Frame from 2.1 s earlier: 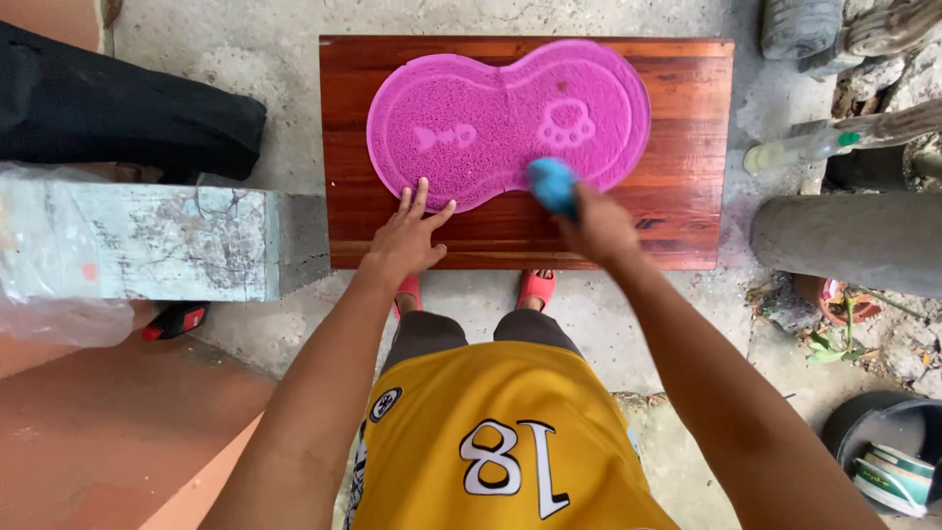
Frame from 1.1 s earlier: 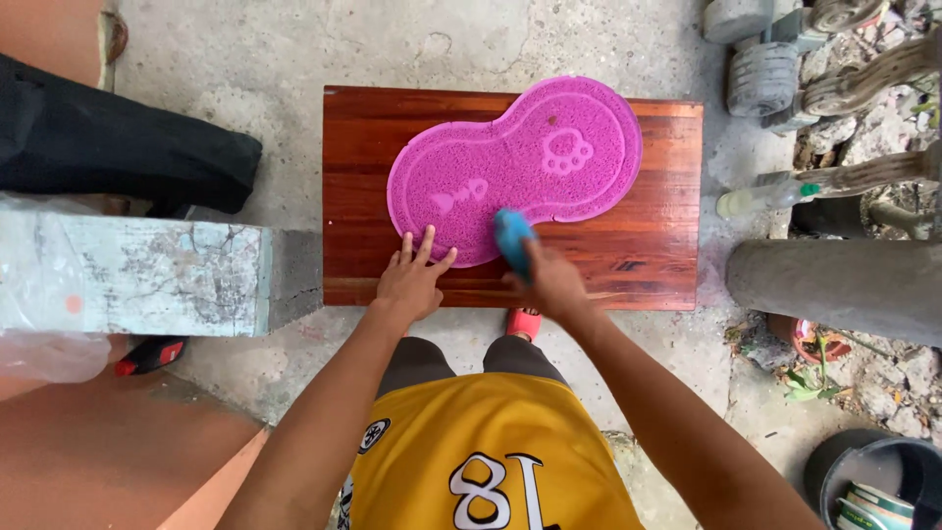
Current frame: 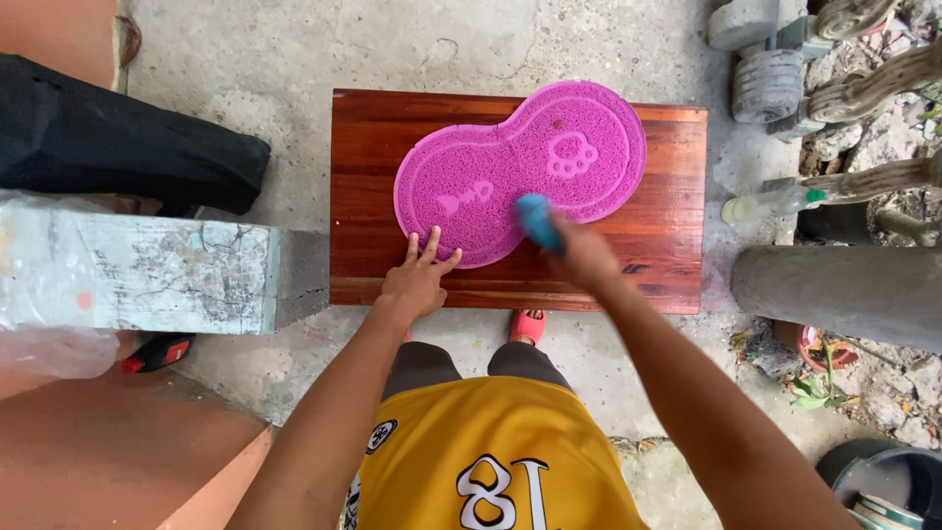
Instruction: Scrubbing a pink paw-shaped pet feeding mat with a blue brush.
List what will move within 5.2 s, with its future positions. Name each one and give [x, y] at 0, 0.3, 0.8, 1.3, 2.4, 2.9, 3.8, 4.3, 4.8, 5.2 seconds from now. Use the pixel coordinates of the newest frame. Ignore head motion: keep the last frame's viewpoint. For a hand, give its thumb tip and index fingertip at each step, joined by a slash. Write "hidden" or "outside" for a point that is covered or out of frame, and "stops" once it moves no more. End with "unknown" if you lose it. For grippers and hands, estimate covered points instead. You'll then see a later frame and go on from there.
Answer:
pink pet feeding mat: [520, 175] [517, 173] [519, 171] [523, 178] [492, 220] [514, 206] [530, 133] [540, 174] [537, 176] [568, 190]
blue scrub brush: [539, 224] [497, 251] [564, 216] [629, 218] [660, 231] [669, 228] [677, 254] [677, 254] [677, 238] [659, 196]
left hand: [433, 290]/[462, 251] [433, 289]/[459, 248] [433, 288]/[461, 247] [436, 282]/[459, 248] [530, 315]/[533, 257] [538, 245]/[528, 241] [466, 165]/[443, 126] [478, 227]/[469, 216] [525, 252]/[513, 217] [583, 265]/[564, 229]
right hand: [544, 265]/[544, 215] [506, 279]/[510, 232] [558, 247]/[575, 203] [628, 247]/[642, 200] [653, 260]/[672, 216] [664, 235]/[675, 220] [614, 214]/[619, 207] [661, 176]/[669, 166] [650, 250]/[676, 228] [634, 217]/[659, 186]

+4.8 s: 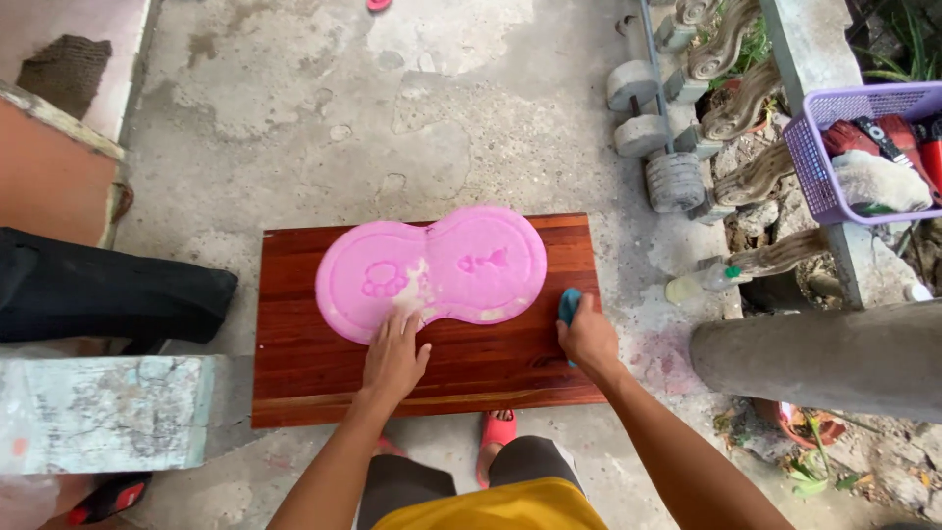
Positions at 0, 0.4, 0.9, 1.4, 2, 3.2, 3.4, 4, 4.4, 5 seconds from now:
pink pet feeding mat: [433, 274] [467, 283] [459, 291] [457, 282] [462, 281] [462, 277] [460, 278] [470, 271] [462, 277] [450, 277]
blue scrub brush: [571, 318] [536, 283] [535, 264] [545, 226] [502, 250] [526, 231] [522, 226] [501, 241] [493, 248] [473, 228]
left hand: [428, 346]/[415, 314] [486, 353]/[469, 319] [497, 308]/[489, 264] [494, 308]/[491, 266] [496, 306]/[485, 269] [499, 301]/[483, 254] [497, 302]/[482, 254] [508, 294]/[480, 243] [435, 313]/[429, 270] [422, 315]/[419, 270]
right hand: [558, 329]/[580, 306] [530, 302]/[548, 270] [529, 286]/[537, 258] [535, 258]/[541, 228] [506, 275]/[498, 249] [530, 247]/[543, 237] [516, 266]/[515, 248] [500, 259]/[516, 231] [492, 263]/[512, 243] [475, 243]/[492, 231]

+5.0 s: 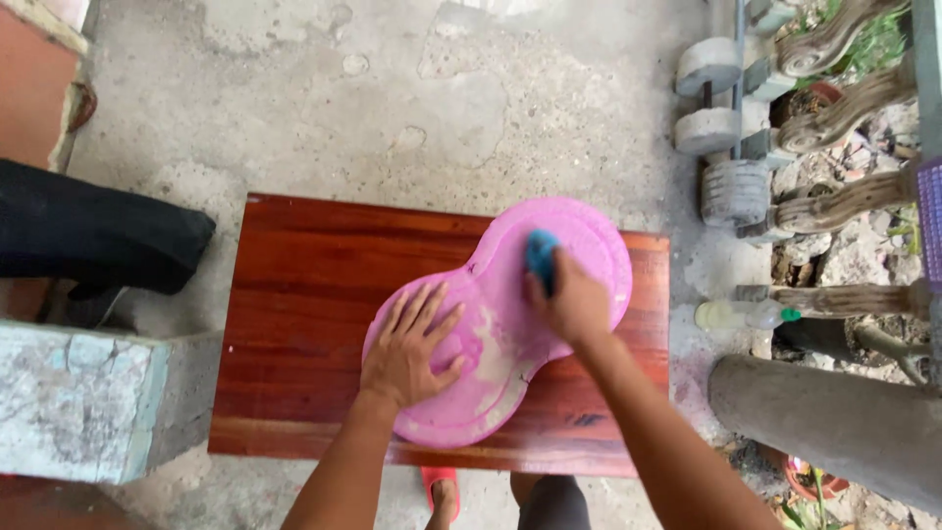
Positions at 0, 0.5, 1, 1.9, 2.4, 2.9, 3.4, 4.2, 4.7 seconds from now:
blue scrub brush: [543, 264] [526, 254] [494, 285] [530, 261] [564, 283] [523, 320] [503, 332] [551, 284] [552, 280]
left hand: [459, 360]/[462, 303] [460, 352]/[461, 295] [459, 351]/[461, 294] [460, 351]/[463, 296] [460, 348]/[465, 295] [462, 347]/[464, 293] [460, 348]/[466, 293] [459, 344]/[453, 297] [432, 395]/[427, 339]
right hand: [534, 273]/[557, 259] [525, 269]/[539, 247] [494, 301]/[503, 276] [521, 279]/[533, 261] [555, 302]/[573, 279] [526, 345]/[531, 312] [508, 357]/[503, 321] [532, 305]/[561, 276] [538, 301]/[569, 261]

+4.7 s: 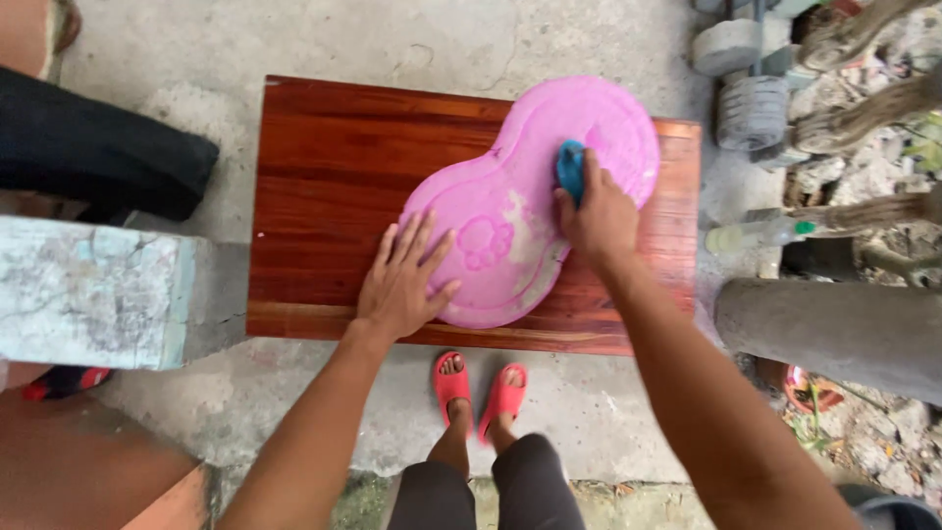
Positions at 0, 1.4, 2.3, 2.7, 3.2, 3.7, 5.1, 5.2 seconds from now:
blue scrub brush: [573, 174] [549, 197] [463, 250] [462, 247] [407, 234] [408, 187] [457, 186] [446, 226]
left hand: [456, 285]/[450, 228] [457, 281]/[447, 220] [448, 269]/[418, 206] [475, 253]/[440, 225] [415, 233]/[383, 233] [433, 196]/[394, 189] [468, 204]/[447, 178] [461, 241]/[439, 211]
right hand: [560, 193]/[591, 150] [534, 214]/[555, 183] [486, 269]/[486, 210] [485, 267]/[489, 210] [485, 267]/[489, 215] [491, 266]/[495, 212] [514, 261]/[519, 201] [516, 258]/[518, 203]

